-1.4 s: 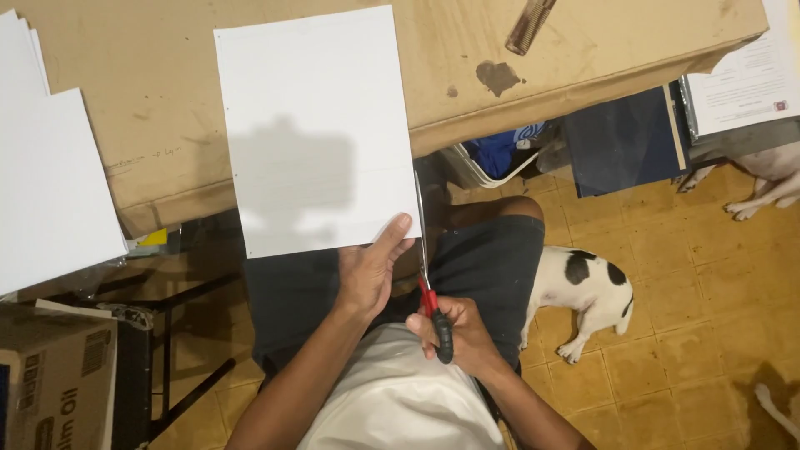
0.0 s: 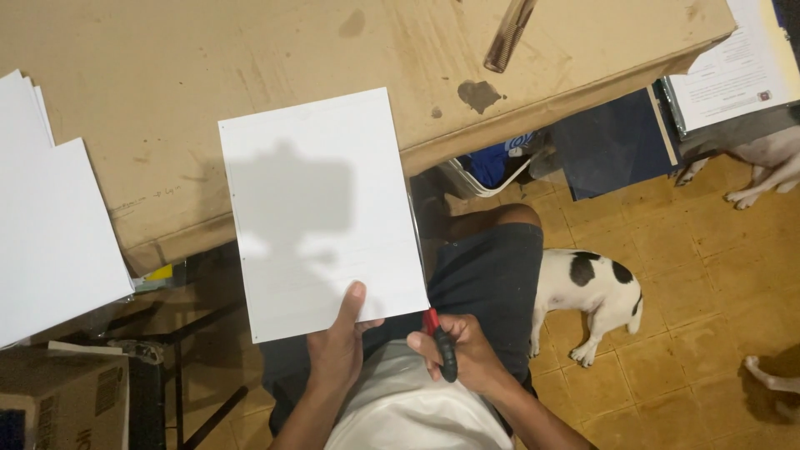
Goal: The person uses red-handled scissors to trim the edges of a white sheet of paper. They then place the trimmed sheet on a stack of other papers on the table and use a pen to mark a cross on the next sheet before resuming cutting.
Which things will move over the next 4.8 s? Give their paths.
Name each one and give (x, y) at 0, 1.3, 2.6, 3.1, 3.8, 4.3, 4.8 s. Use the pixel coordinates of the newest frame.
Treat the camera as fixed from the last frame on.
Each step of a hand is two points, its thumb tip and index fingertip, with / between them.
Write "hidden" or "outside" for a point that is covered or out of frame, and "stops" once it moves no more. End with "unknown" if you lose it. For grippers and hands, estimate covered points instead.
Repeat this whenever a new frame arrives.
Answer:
stitched white paper booklet: (324, 214) (315, 239) (322, 257) (329, 284) (329, 293) (319, 285) (261, 148)
red-handled scissors: (428, 306) (430, 312) (429, 302) (422, 292) (422, 279) (440, 266) (461, 273)
left hand: (361, 286)/(340, 264) (356, 312)/(334, 286) (361, 330)/(331, 299) (363, 352)/(341, 330) (358, 365)/(335, 339) (330, 365)/(310, 359) (180, 256)/(204, 242)
right hand: (410, 339)/(431, 357) (422, 351)/(436, 367) (422, 347)/(425, 350) (402, 329)/(399, 324) (405, 315)/(410, 319) (421, 293)/(437, 317) (439, 297)/(454, 321)

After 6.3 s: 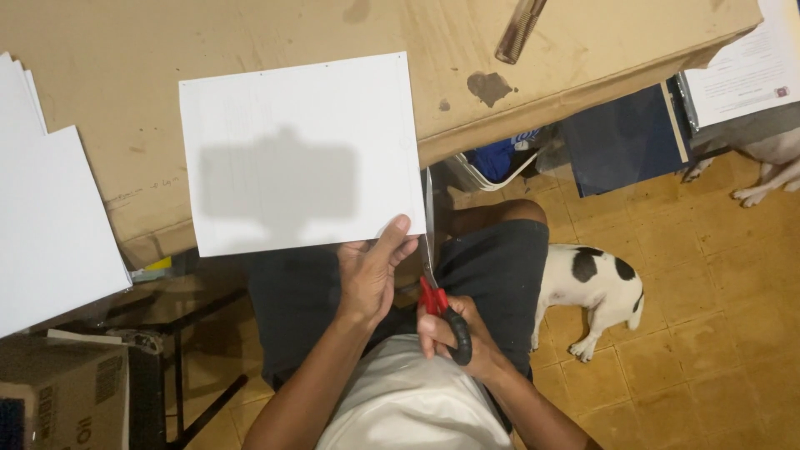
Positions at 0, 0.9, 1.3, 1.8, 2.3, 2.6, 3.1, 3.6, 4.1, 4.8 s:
stitched white paper booklet: (302, 155) (303, 153) (303, 154) (301, 156) (302, 156) (304, 157) (302, 156) (311, 168) (320, 215) (322, 223)
red-handled scissors: (430, 278) (430, 278) (429, 280) (431, 280) (431, 282) (429, 283) (438, 282) (433, 286) (439, 294) (439, 294)
left hand: (404, 222)/(401, 217) (405, 223)/(404, 227) (404, 222)/(404, 230) (405, 223)/(402, 228) (404, 222)/(404, 228) (404, 223)/(403, 228) (355, 216)/(361, 220) (367, 222)/(336, 203) (376, 270)/(339, 244) (378, 276)/(349, 251)
right hand: (419, 317)/(425, 346) (420, 318)/(428, 350) (413, 318)/(423, 333) (413, 318)/(427, 337) (411, 320)/(434, 338) (409, 321)/(436, 338) (436, 318)/(439, 354) (423, 325)/(431, 338) (420, 328)/(433, 343) (421, 330)/(440, 339)

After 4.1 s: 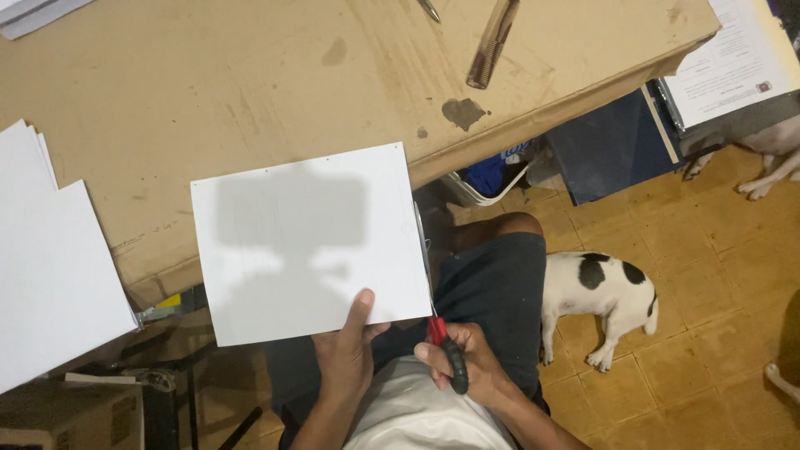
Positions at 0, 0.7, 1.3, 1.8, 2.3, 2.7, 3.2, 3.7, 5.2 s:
stitched white paper booklet: (311, 245) (313, 253) (315, 251) (316, 255) (322, 282) (322, 284) (322, 283) (320, 290) (320, 234)
red-handled scissors: (434, 314) (435, 314) (437, 312) (441, 319) (438, 306) (438, 308) (437, 306) (434, 296) (437, 307)
left hand: (367, 294)/(332, 271) (369, 300)/(343, 277) (369, 301)/(344, 279) (371, 302)/(348, 282) (374, 332)/(348, 305) (374, 333)/(349, 306) (371, 335)/(343, 308) (371, 347)/(346, 316) (382, 290)/(353, 269)
right hand: (417, 349)/(431, 363) (420, 351)/(439, 359) (416, 343)/(443, 362) (424, 357)/(437, 368) (424, 340)/(422, 346) (426, 354)/(429, 358) (423, 337)/(422, 346) (412, 334)/(417, 344) (418, 342)/(430, 353)

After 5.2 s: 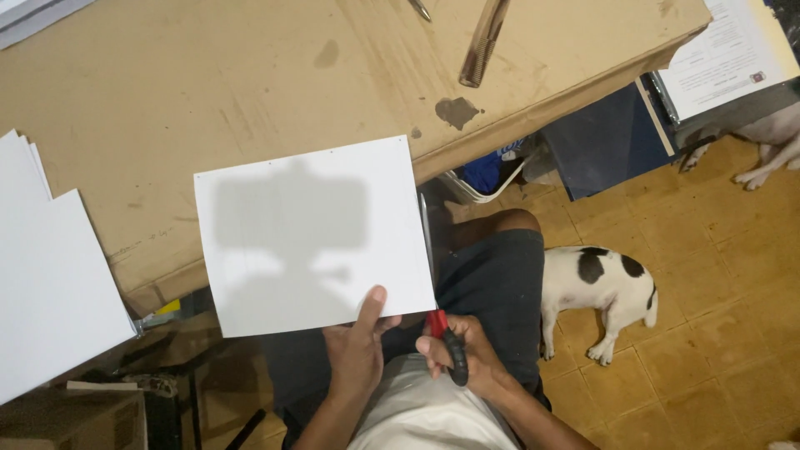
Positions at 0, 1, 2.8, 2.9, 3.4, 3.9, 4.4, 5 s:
stitched white paper booklet: (316, 238) (317, 240) (170, 178) (170, 178) (224, 145) (260, 124) (229, 149) hidden
red-handled scissors: (435, 306) (440, 316) outside stops
loose white paper sheet: (46, 297) (46, 297) outside outside (66, 136) outside (356, 35) (268, 87)
left hand: (380, 291)/(351, 270) (382, 293)/(363, 279) (25, 331)/outside outside outside (244, 56)/(221, 46) (165, 126)/(162, 105) (222, 259)/(151, 236)
right hand: (417, 342)/(429, 353) (423, 349)/(444, 365) (432, 104)/(437, 101) (335, 187)/(345, 187) (327, 207)/(322, 205) (726, 138)/(772, 93) (415, 102)/(462, 128) (303, 116)/(312, 84)

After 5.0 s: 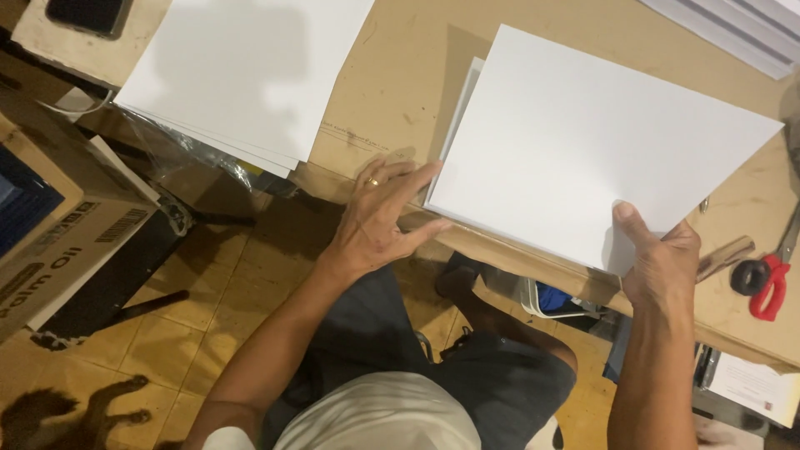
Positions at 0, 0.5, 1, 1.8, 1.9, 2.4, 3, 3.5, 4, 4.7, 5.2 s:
loose white paper sheet: (588, 148) (582, 150) (582, 149) (544, 164) (544, 165) (546, 166) (545, 163) (546, 164) (547, 160) (542, 160) (553, 162)
left hand: (450, 227)/(437, 168) (445, 217)/(437, 196) (443, 215)/(435, 197) (436, 214)/(431, 194) (437, 213)/(432, 193) (437, 214)/(432, 195) (436, 213)/(432, 195) (437, 213)/(434, 196) (445, 219)/(442, 191) (454, 226)/(471, 228) (447, 216)/(455, 213)
right hand: (620, 204)/(638, 188) (613, 204)/(631, 185) (612, 203)/(628, 188) (612, 228)/(634, 210) (611, 229)/(635, 211) (610, 279)/(613, 274) (611, 272)/(612, 272) (614, 271)/(613, 278) (609, 272)/(611, 269) (605, 275)/(608, 269) (479, 258)/(478, 237)

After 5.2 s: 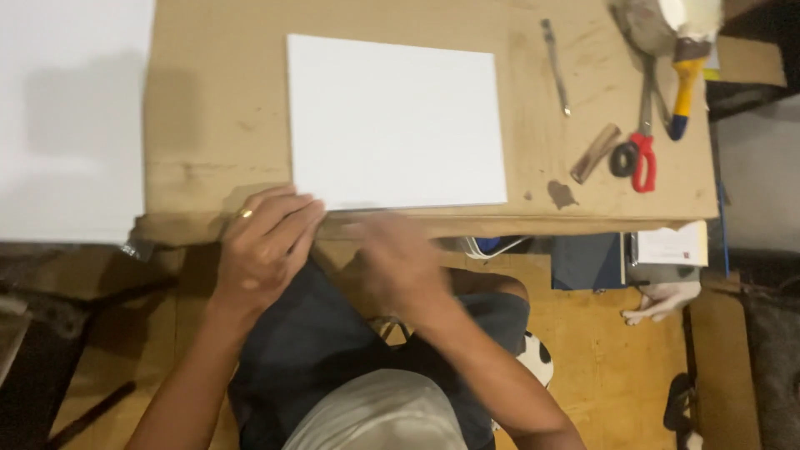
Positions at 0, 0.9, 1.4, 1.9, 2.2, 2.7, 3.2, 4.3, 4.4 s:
brown comb: (595, 154) (595, 154) (595, 154) (570, 133) (583, 160) (331, 204) (499, 216) (308, 234) (282, 243)
left hand: (320, 214)/(325, 208) (418, 226)/(421, 210) (291, 222)/(310, 214) (305, 214)/(300, 204) (310, 200)/(311, 147) (308, 219)/(311, 137) (300, 218)/(307, 128) (298, 239)/(312, 138) (285, 255)/(312, 139)
right hand: (369, 243)/(358, 224) (506, 213)/(497, 202) (503, 210)/(500, 203) (569, 160)/(597, 138) (566, 191)/(574, 166) (349, 262)/(338, 198) (487, 236)/(504, 201) (319, 281)/(319, 220) (296, 280)/(287, 225)

